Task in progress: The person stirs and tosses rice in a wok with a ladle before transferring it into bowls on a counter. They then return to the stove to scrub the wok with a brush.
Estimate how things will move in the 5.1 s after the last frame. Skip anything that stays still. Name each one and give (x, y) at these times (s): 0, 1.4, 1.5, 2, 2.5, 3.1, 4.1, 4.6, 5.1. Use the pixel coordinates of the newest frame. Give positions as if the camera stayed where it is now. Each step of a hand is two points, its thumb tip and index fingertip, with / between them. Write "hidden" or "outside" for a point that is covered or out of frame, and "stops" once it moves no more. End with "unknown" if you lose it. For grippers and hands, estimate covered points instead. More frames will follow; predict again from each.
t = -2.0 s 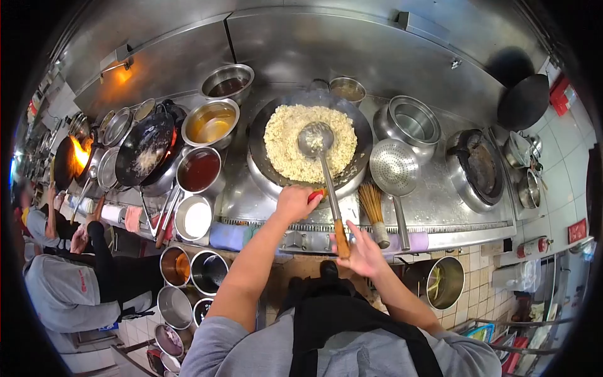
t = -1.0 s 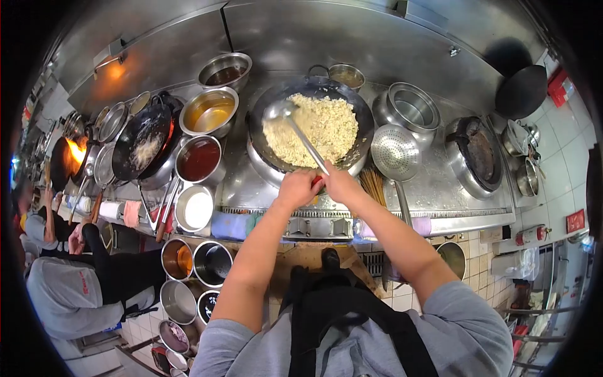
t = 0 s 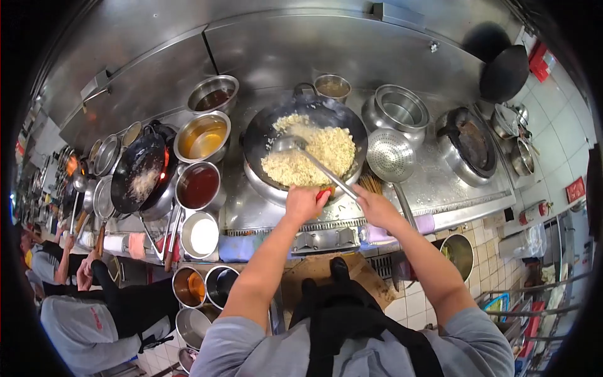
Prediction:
large black wok: (304, 143) (307, 165) (301, 147) (305, 139) (304, 141) (305, 170) (305, 166) (303, 144) (303, 144)
metal ladle with wooden handle: (320, 168) (331, 183) (344, 199) (319, 167) (303, 161) (365, 208) (335, 162) (387, 158) (355, 126)
red and yellow cloth: (324, 194) (335, 223) (324, 200) (317, 193) (315, 195) (334, 208) (335, 227) (328, 198) (328, 240)
fried rice: (311, 155) (299, 126) (299, 138) (291, 139) (303, 140) (303, 171) (305, 118) (305, 145) (305, 145)
left hand: (327, 192)/(317, 196) (337, 226)/(327, 225) (329, 204)/(320, 202) (321, 195)/(311, 196) (321, 196)/(309, 202) (343, 206)/(328, 211) (337, 225)/(327, 226) (330, 210)/(327, 206) (277, 245)/(256, 225)
right hand: (357, 203)/(354, 184) (373, 234)/(363, 209) (386, 248)/(380, 224) (350, 210)/(349, 191) (334, 198)/(336, 189) (433, 246)/(414, 220) (374, 207)/(364, 184) (445, 231)/(429, 197) (394, 136)/(386, 123)

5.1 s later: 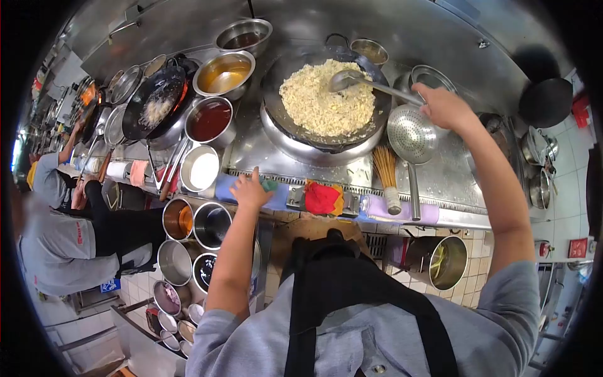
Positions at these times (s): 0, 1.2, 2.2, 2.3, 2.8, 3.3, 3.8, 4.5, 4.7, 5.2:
large black wok: (326, 98) (326, 98) (327, 93) (328, 92) (322, 119) (323, 110) (324, 111) (327, 93) stops
metal ladle with wooden handle: (382, 89) (355, 147) (345, 112) (334, 120) (375, 184) (358, 144) (351, 133) (350, 123) (360, 144) (343, 132)
green cloth: (268, 186) (275, 274) (314, 142) (316, 143) (315, 176) (312, 163) (315, 184) (314, 144) stops
fried rice: (326, 98) (326, 98) (329, 93) (329, 90) (321, 119) (326, 89) (328, 82) (315, 97) (319, 95) (322, 100)
left hand: (274, 193)/(257, 168) (282, 280)/(282, 279) (325, 138)/(327, 140) (325, 136)/(328, 139) (327, 162)/(329, 165) (319, 162)/(319, 163) (324, 176)/(326, 176) (319, 135)/(323, 139) (320, 139)/(324, 141) (322, 139)/(322, 143)
right hand: (420, 110)/(414, 95) (393, 181)/(386, 164) (360, 156)/(363, 142) (355, 164)/(359, 148) (428, 239)/(422, 209) (388, 206)/(389, 180) (378, 192)/(374, 164) (369, 165)/(371, 153) (388, 183)/(385, 166) (370, 175)/(372, 155)

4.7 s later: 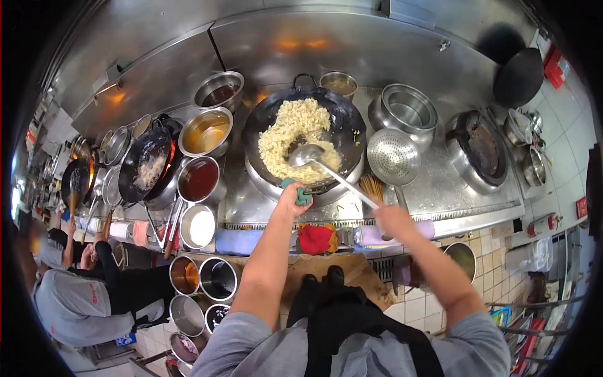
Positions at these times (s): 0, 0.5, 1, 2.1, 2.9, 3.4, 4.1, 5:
large black wok: (304, 139) (302, 143) (300, 164) (303, 157) (310, 162) (314, 215) (325, 210) (325, 210)
metal ladle with wooden handle: (341, 181) (322, 175) (340, 211) (337, 185) (323, 212) (336, 278) (361, 276) (355, 280)
green cloth: (298, 192) (301, 197) (305, 213) (297, 211) (305, 229) (309, 289) (299, 317) (298, 302)
fried rice: (295, 141) (299, 146) (300, 171) (298, 143) (311, 166) (313, 217) stops
left hand: (304, 184)/(307, 185) (305, 184)/(305, 188) (307, 204)/(310, 208) (305, 202)/(307, 206) (313, 220)/(318, 221) (315, 280)/(316, 284) (301, 307)/(309, 314) (304, 306)/(300, 306)
right hand: (374, 212)/(369, 197) (354, 211)/(353, 191) (392, 251)/(381, 227) (379, 228)/(373, 207) (337, 236)/(337, 237) (351, 312)/(345, 308) (366, 303)/(364, 295) (366, 334)/(360, 319)

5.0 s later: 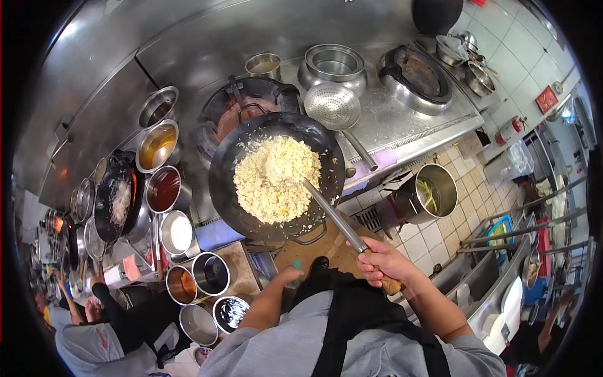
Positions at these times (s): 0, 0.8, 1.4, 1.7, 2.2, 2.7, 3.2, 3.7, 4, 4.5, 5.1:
large black wok: (277, 176) (277, 176) (277, 176) (277, 176) (277, 176) (277, 176) (274, 179) (250, 122) (247, 119) stops
metal ladle with wooden handle: (325, 207) (461, 299) (518, 348) (516, 319) (523, 286) (442, 163) (357, 153) (311, 98) (260, 107) (282, 112) (264, 123)
green cloth: (296, 272) (336, 260) (363, 269) (327, 259) (308, 259) (279, 258) (296, 244) (261, 162) stops
fried rice: (276, 179) (288, 176) (288, 176) (288, 176) (288, 176) (288, 176) (277, 177) (253, 123) (249, 123) (258, 123) (255, 116)
left hand: (304, 274)/(300, 276) (336, 269)/(331, 264) (357, 278)/(356, 273) (333, 270)/(327, 266) (292, 247)/(299, 256) (259, 249)/(283, 252) (293, 232)/(300, 234) (263, 154)/(264, 156) (262, 148)/(266, 148) (258, 153)/(259, 155) (260, 151)/(261, 153)
right hand: (360, 257)/(349, 246) (447, 337)/(444, 324) (507, 359)/(505, 362) (503, 327)/(504, 325) (510, 287)/(509, 286) (445, 198)/(439, 196) (397, 200)/(385, 188) (336, 121)/(330, 120) (277, 121)/(276, 121) (313, 133)/(307, 120) (293, 146)/(290, 134)

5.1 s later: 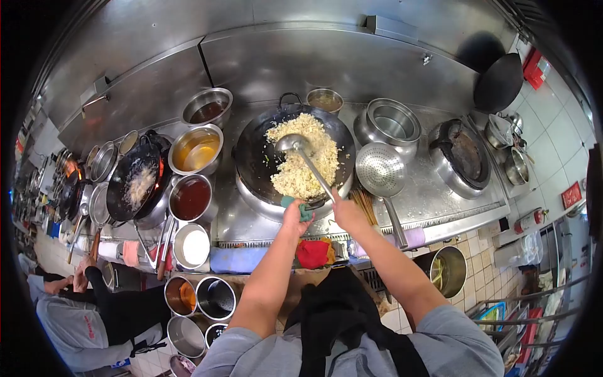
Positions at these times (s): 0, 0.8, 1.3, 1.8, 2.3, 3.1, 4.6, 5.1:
large black wok: (295, 154) (294, 169) (299, 184) (299, 177) (313, 182) (335, 193) (442, 376) (469, 352)
metal ladle with wooden handle: (316, 172) (326, 191) (356, 232) (355, 196) (350, 225) (360, 260) outside outside
green cloth: (298, 208) (303, 234) (303, 239) (302, 234) (312, 238) (303, 256) (415, 355) (442, 348)
fried rice: (305, 156) (293, 150) (295, 192) (289, 170) (319, 190) (323, 202) (432, 365) (461, 343)
left hand: (303, 200)/(304, 202) (310, 229)/(311, 229) (308, 227)/(310, 230) (307, 225)/(309, 229) (317, 225)/(320, 228) (309, 246)/(309, 248) (417, 360)/(414, 361) (444, 348)/(442, 350)
right hand: (338, 207)/(337, 192) (360, 229)/(355, 210) (408, 261)/(394, 240) (381, 237)/(381, 219) (362, 228)/(363, 235) (354, 282)/(353, 283) outside outside

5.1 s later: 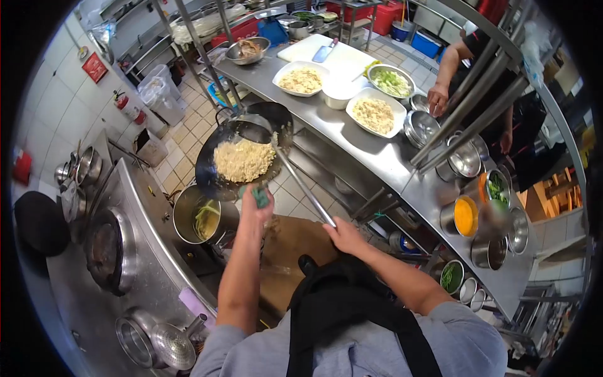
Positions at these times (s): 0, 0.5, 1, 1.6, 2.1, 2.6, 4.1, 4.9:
large black wok: (244, 151) (234, 146) (258, 192) (272, 195) (279, 160) (267, 181) (267, 198) (255, 153)
metal ladle with wooden handle: (294, 174) (302, 143) (280, 225) (319, 226) (372, 113) (357, 104) (307, 228) (316, 94)
green cloth: (257, 196) (250, 196) (266, 244) (271, 253) (271, 226) (265, 242) (266, 250) (257, 214)
fried rice: (244, 159) (238, 166) (241, 203) (267, 198) (272, 166) (263, 192) (258, 209) (254, 169)
left hand: (256, 192)/(259, 194) (250, 187)/(253, 189) (270, 235)/(271, 239) (274, 244)/(277, 247) (275, 216)/(277, 219) (268, 231)/(272, 232) (269, 239)/(272, 243) (258, 204)/(262, 207)
right hand: (328, 229)/(336, 228) (343, 205)/(344, 183) (315, 245)/(308, 243) (359, 251)/(343, 253) (390, 144)/(385, 145) (366, 150)/(372, 135) (341, 261)/(332, 254) (329, 140)/(333, 126)

